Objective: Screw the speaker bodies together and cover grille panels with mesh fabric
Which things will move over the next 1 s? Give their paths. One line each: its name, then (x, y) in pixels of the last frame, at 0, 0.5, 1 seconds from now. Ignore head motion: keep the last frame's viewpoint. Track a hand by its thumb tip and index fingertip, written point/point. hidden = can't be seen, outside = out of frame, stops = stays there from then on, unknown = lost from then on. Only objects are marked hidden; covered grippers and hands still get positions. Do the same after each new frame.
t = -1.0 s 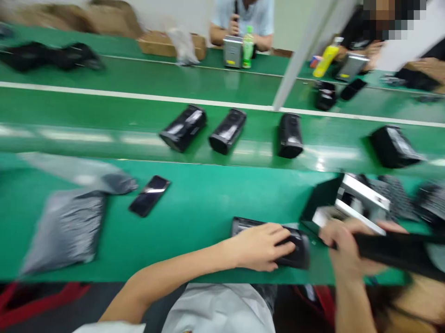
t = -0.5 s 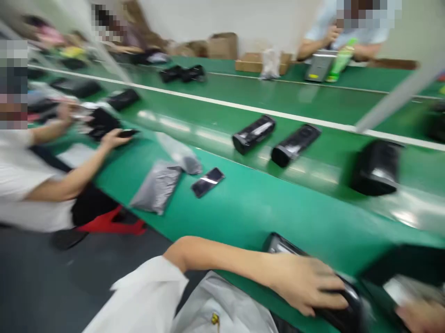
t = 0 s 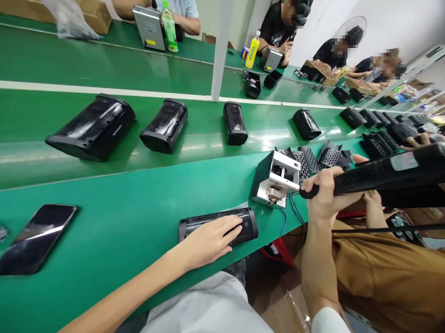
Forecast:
black electric screwdriver: (381, 174) (348, 202) (313, 181)
right hand: (322, 165)/(332, 169) (303, 190)/(305, 208) (258, 186)/(271, 190)

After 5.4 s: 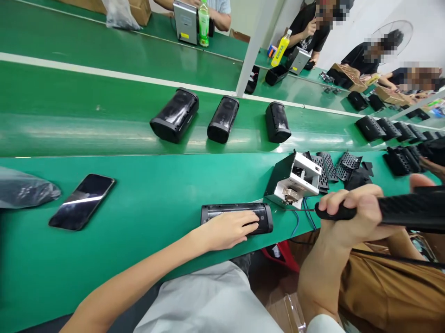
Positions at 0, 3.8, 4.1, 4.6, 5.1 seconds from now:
black electric screwdriver: (402, 209) (421, 260) (402, 257) (381, 247) (364, 238)
left hand: (246, 239)/(257, 228) (248, 226)/(258, 206) stops
right hand: (361, 194)/(351, 207) (372, 237)/(358, 244) (355, 233)/(343, 242) unknown

